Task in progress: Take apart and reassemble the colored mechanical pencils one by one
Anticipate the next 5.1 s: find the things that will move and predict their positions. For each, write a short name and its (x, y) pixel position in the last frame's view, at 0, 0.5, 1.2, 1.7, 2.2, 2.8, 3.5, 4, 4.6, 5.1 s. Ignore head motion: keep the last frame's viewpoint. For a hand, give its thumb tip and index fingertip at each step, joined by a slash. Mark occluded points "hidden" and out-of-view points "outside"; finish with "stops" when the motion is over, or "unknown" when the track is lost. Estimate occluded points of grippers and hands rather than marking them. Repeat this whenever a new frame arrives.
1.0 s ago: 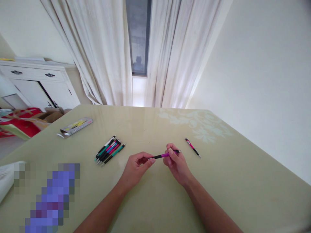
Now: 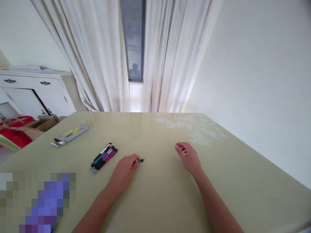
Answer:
teal mechanical pencil barrel: (140, 161) (156, 162) (154, 162) (152, 163) (153, 163) (154, 164) (157, 162) (158, 161) (163, 160) (167, 156)
black pencil grip with metal tip: (133, 164) (144, 163) (143, 164) (145, 165) (146, 165) hidden hidden (139, 163) (141, 164) (137, 163)
thin black pencil refill: hidden hidden hidden hidden hidden hidden (148, 164) (145, 161) (150, 162) (152, 158)
left hand: (138, 163)/(140, 163) (146, 164)/(148, 166) (145, 163)/(146, 167) (148, 166)/(148, 166) (149, 166)/(149, 167) (149, 165)/(148, 169) (145, 164)/(150, 165) (144, 162)/(144, 164) (147, 164)/(146, 166) (142, 160)/(143, 163)
right hand: (176, 148)/(175, 148) (160, 158)/(160, 166) (158, 160)/(158, 167) (156, 161)/(156, 169) (157, 163)/(154, 162) (155, 167)/(153, 167) (158, 164)/(156, 164) (159, 163)/(158, 163) (158, 161)/(157, 163) (162, 156)/(163, 158)

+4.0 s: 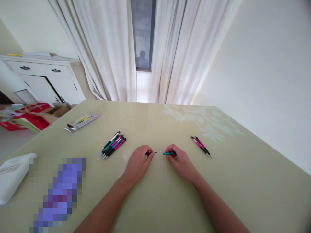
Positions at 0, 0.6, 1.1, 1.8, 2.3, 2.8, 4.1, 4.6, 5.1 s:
teal mechanical pencil barrel: (169, 153) (173, 152) (177, 149) (168, 158) (166, 160) (174, 156) (172, 145) (177, 144) (182, 145)
black pencil grip with metal tip: (148, 153) (149, 155) (146, 153) hidden hidden (148, 151) (148, 151) (148, 150) (154, 151)
thin black pencil refill: (155, 152) (161, 153) (163, 150) (156, 151) (157, 151) (160, 157) stops
small metal spring: hidden hidden hidden hidden hidden (165, 160) (160, 149) stops
left hand: (153, 153)/(153, 155) (156, 155)/(155, 157) (151, 151)/(152, 153) (159, 158)/(160, 158) (157, 161)/(159, 161) (152, 154)/(157, 148) (157, 158)/(156, 154) (155, 155)/(157, 148) (156, 150)/(156, 151)
right hand: (168, 155)/(167, 154) (167, 153)/(166, 155) (172, 149)/(172, 151) (159, 157)/(157, 159) (160, 161)/(155, 161) (165, 159)/(166, 159) (169, 145)/(167, 144) (175, 145)/(174, 141) (161, 157)/(159, 156)

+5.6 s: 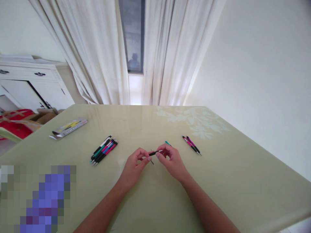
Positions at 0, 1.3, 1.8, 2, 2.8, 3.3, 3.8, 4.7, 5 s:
black pencil grip with metal tip: (153, 153) (162, 145) (162, 145) (162, 145) (162, 145) (162, 145) (162, 145) (156, 149) (150, 153)
thin black pencil refill: (151, 161) (151, 161) (151, 161) (149, 161) (141, 147) (143, 150) (143, 152) (136, 145) (134, 144)
small metal spring: (152, 151) (152, 151) (152, 151) (152, 152) (149, 158) (150, 156) (151, 157) hidden hidden
left hand: (151, 157)/(149, 158) (143, 152)/(144, 153) (145, 157)/(151, 152) (141, 160)/(150, 157) (147, 151)/(143, 149) (149, 154)/(144, 153) (149, 154)/(146, 154) (142, 147)/(138, 145) (141, 147)/(138, 146)
right hand: (156, 153)/(157, 153) (170, 142)/(173, 145) (156, 150)/(153, 147) (152, 154)/(150, 156) (151, 158)/(150, 152) (151, 158)/(151, 153) (153, 156)/(153, 151) (161, 154)/(157, 151) (156, 156)/(152, 153)

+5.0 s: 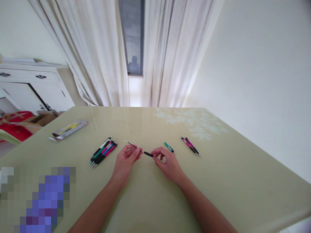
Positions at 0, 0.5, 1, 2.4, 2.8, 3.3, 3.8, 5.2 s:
teal mechanical pencil barrel: (169, 148) (169, 148) (169, 148) (157, 152) (157, 152) (154, 158) (155, 158) (158, 156)
black pencil grip with metal tip: (149, 154) (149, 155) (149, 155) (139, 160) (139, 159) (142, 161) (143, 161) (150, 155)
thin black pencil refill: (133, 146) (135, 147) (139, 151) (146, 155) (146, 155) hidden hidden hidden
left hand: (140, 148)/(137, 147) (140, 149)/(138, 148) (145, 153)/(143, 152) (146, 157)/(150, 155) (146, 156)/(150, 155) (148, 160)/(149, 159) (149, 161)/(150, 159) (145, 155)/(145, 155)
right hand: (155, 158)/(151, 154) (155, 158)/(151, 155) (154, 157)/(151, 155) (157, 153)/(154, 153) (158, 153)/(155, 153) (154, 157)/(150, 158) (153, 157)/(151, 159) (157, 153)/(156, 159)

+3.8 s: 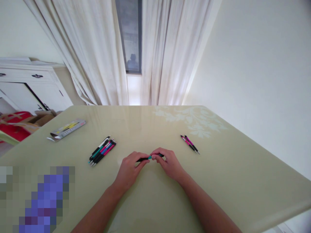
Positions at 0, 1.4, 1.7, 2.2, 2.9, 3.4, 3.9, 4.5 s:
teal mechanical pencil barrel: (154, 157) (157, 154) (157, 154) (156, 154) (157, 154) (159, 155) (162, 151) (194, 138)
black pencil grip with metal tip: (142, 159) (148, 153) (148, 153) (147, 153) (148, 153) (150, 156) (152, 156) hidden
left hand: (148, 160)/(150, 157) (144, 154)/(144, 154) (144, 153)/(144, 155) (145, 154)/(144, 149) (143, 152)/(145, 154) (146, 157)/(147, 155) (149, 159)/(149, 158) (115, 149)/(114, 148)
right hand: (153, 156)/(150, 157) (156, 152)/(156, 157) (156, 151)/(156, 156) (156, 151)/(156, 155) (156, 151)/(156, 155) (156, 150)/(158, 149) (156, 153)/(156, 150) (195, 139)/(193, 138)

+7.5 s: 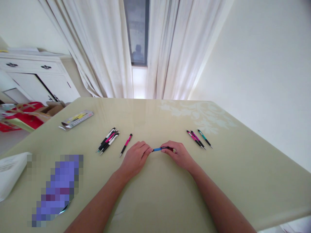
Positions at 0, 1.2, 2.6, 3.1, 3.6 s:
blue mechanical pencil barrel: (159, 149) (167, 142) (181, 139) stops
black pencil grip with metal tip: (152, 150) (146, 146) (145, 147) (154, 153) (151, 148)
thin black pencil refill: hidden (151, 145) (167, 140) stops
left hand: (152, 150)/(152, 151) (146, 146)/(150, 148) (147, 146)/(150, 145) (153, 153)/(158, 155) (149, 149)/(151, 149)
right hand: (162, 149)/(159, 149) (168, 145)/(165, 143) (172, 143)/(172, 146) (155, 153)/(152, 156) (157, 150)/(155, 150)

